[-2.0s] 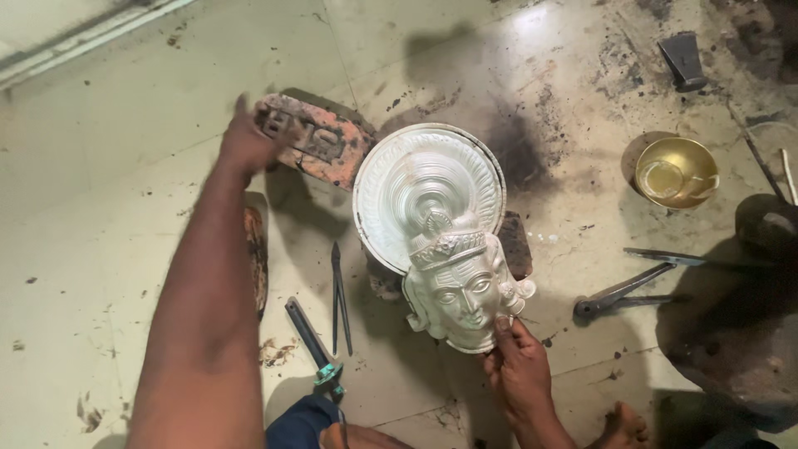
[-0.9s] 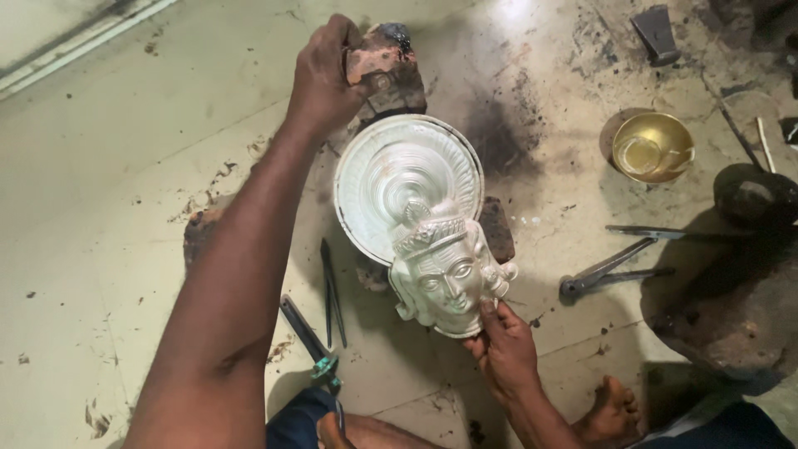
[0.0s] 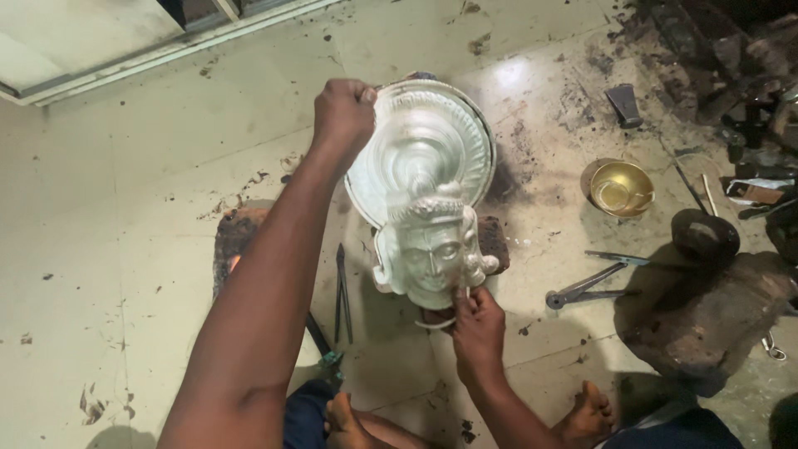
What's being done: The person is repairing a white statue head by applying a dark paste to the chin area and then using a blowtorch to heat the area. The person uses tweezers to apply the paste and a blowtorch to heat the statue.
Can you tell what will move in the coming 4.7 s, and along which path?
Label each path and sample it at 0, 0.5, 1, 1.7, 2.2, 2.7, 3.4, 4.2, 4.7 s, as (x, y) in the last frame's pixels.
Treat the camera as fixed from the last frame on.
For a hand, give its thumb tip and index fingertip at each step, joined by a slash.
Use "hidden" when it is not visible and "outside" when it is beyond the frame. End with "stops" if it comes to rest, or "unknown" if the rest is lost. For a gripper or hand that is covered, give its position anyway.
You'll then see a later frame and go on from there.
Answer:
white statue head with round halo: (424, 193) (419, 178) (416, 174) (413, 224) stops
curved white metal strip: (435, 326) (436, 305) (461, 314) (452, 281) stops
left hand: (373, 93)/(371, 106) (371, 79)/(367, 92) (370, 78)/(365, 80) (417, 314)/(418, 321) (429, 302)/(443, 306) (412, 296)/(425, 297) (411, 295)/(423, 290) stops
right hand: (459, 290)/(452, 297) (457, 265)/(449, 273) (471, 270)/(461, 283) (468, 260)/(468, 257) (469, 271)/(478, 264) (475, 284)/(475, 278) stops

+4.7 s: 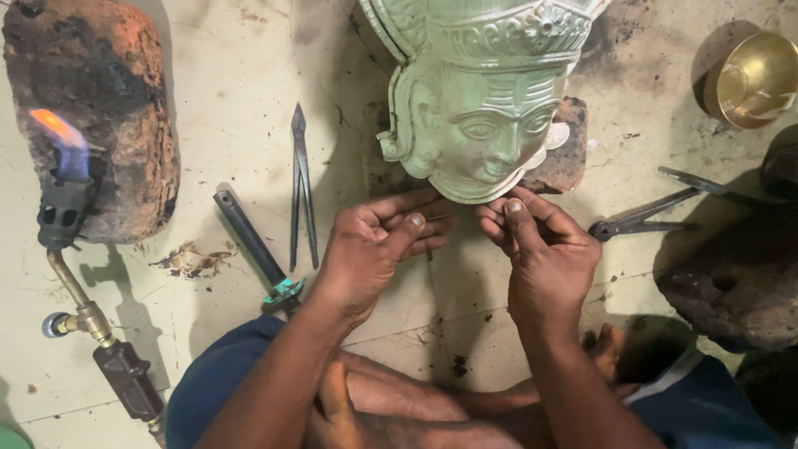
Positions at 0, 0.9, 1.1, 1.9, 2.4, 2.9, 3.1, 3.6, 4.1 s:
left hand: (423, 216)/(434, 199) (421, 220)/(435, 199) (420, 220)/(436, 199) (424, 225)/(438, 198) (424, 225)/(440, 197) (423, 232)/(437, 197) stops

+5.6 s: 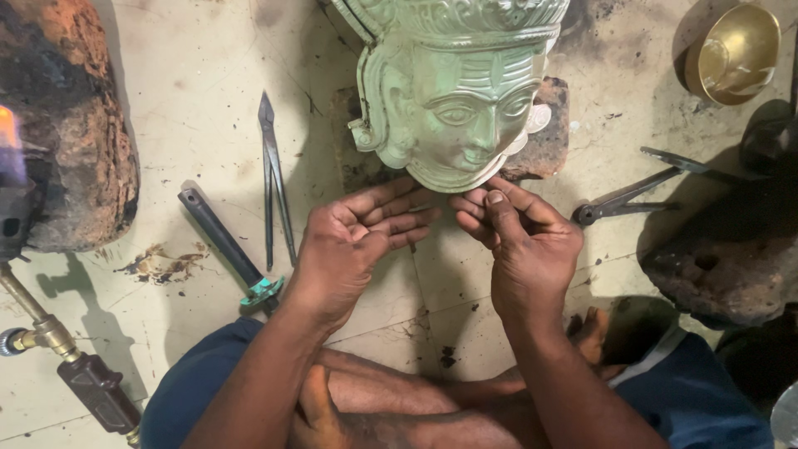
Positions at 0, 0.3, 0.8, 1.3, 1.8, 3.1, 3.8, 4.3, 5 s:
left hand: (395, 227)/(412, 184) (396, 227)/(413, 184) (391, 231)/(412, 183) (396, 230)/(416, 189) (397, 231)/(416, 185) (381, 232)/(398, 194) (210, 353)/(192, 307) (218, 333)/(188, 297) (220, 346)/(193, 307)
right hand: (499, 195)/(489, 178) (500, 195)/(489, 176) (498, 192)/(489, 176) (497, 193)/(488, 177) (497, 194)/(487, 177) (497, 200)/(483, 182) (457, 343)/(458, 324) (441, 348)/(439, 328) (437, 350)/(436, 332)

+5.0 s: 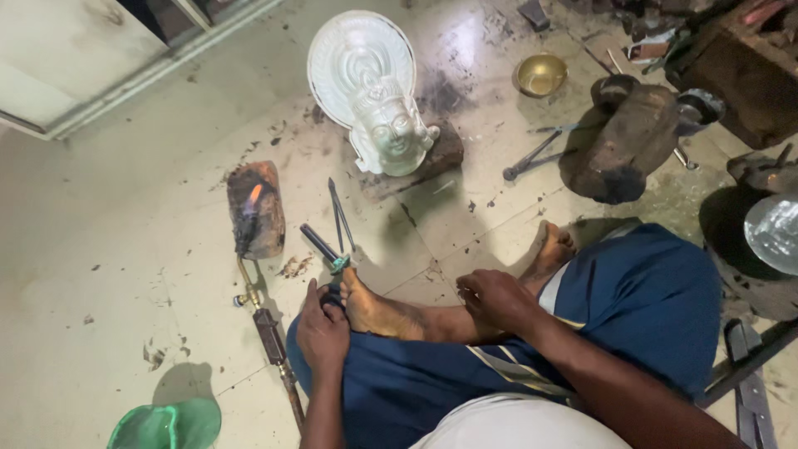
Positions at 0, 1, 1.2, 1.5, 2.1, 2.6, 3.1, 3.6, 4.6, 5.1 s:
metal tweezers: (557, 128) (557, 128) (557, 128) (561, 126) (646, 125) (709, 125) (663, 160) (500, 243) (505, 232) (526, 237)
small metal cup of dark paste: (700, 107) (700, 107) (700, 107) (700, 107) (700, 107) (705, 112) (644, 140) (490, 232) (487, 226) (503, 233)
left hand: (327, 305)/(312, 280) (336, 297)/(326, 286) (338, 298)/(329, 286) (338, 304)/(327, 294) (339, 290)/(327, 284) unknown
right hand: (462, 294)/(459, 285) (521, 249)/(511, 236) (606, 209)/(600, 194) (565, 138)/(563, 136) (562, 100)/(559, 89) (699, 133)/(725, 122) (685, 174)/(684, 164) (535, 237)/(512, 229) (530, 233)/(523, 231) (543, 253)/(523, 234)

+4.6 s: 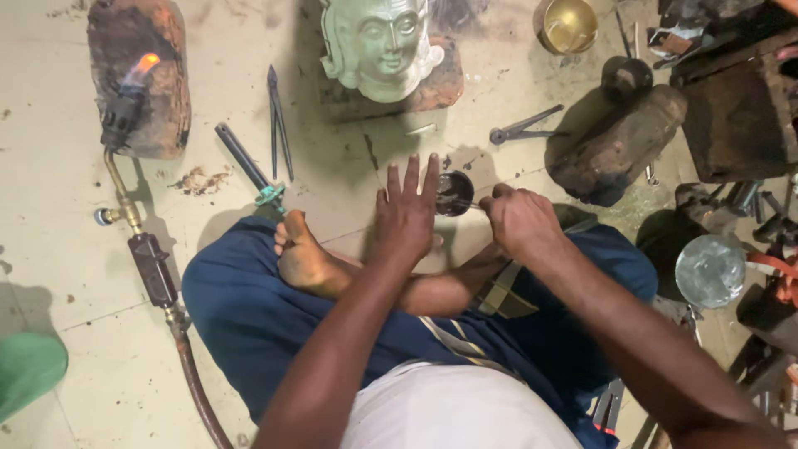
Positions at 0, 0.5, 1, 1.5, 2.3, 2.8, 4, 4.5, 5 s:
metal tweezers: (469, 205) (486, 213) (481, 222) (486, 205) (472, 200) (468, 199) (460, 218) (466, 214) (429, 117)
left hand: (439, 233)/(431, 159) (435, 202)/(458, 172) (436, 210)/(457, 174) (436, 212)/(454, 174) (431, 215)/(448, 172) (437, 219)/(438, 166) (438, 218)/(436, 162) (440, 217)/(435, 160) (443, 207)/(440, 152)
right hand: (495, 215)/(486, 209) (498, 235)/(482, 209) (494, 232)/(485, 217) (491, 235)/(478, 221) (483, 231)/(475, 217) (486, 225)/(480, 210) (472, 237)/(464, 220) (481, 233)/(476, 217) (470, 147)/(465, 132)

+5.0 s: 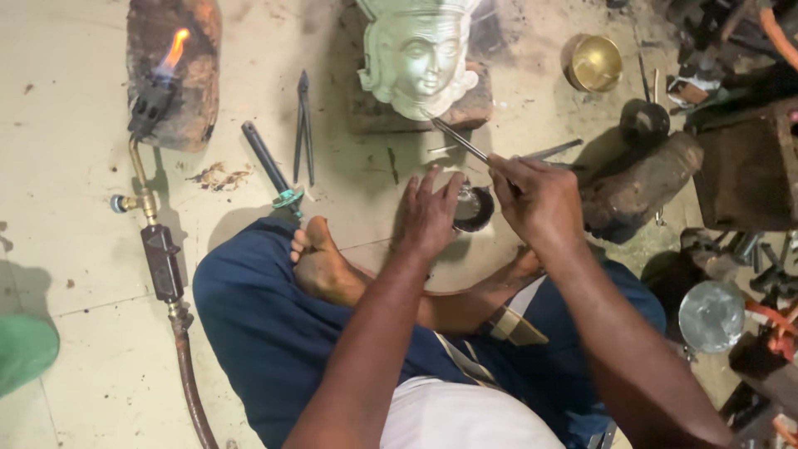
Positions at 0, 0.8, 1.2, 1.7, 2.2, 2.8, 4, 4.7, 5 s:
metal tweezers: (464, 142) (432, 120) (430, 120) (463, 121) (540, 160) (540, 142) (536, 151) (480, 211) (480, 210)
left hand: (456, 227)/(459, 173) (457, 204)/(467, 170) (457, 202)/(467, 170) (457, 208)/(469, 174) (477, 245)/(467, 172) (442, 170)/(428, 156) (422, 163)/(420, 163) (449, 187)/(449, 183) (450, 187)/(450, 183)
right hand: (497, 174)/(494, 159) (462, 140)/(457, 126) (461, 141)/(457, 126) (496, 148)/(497, 130) (557, 189)/(563, 177) (552, 173)/(551, 167) (546, 184)/(550, 169) (497, 226)/(499, 217) (497, 226)/(499, 216)

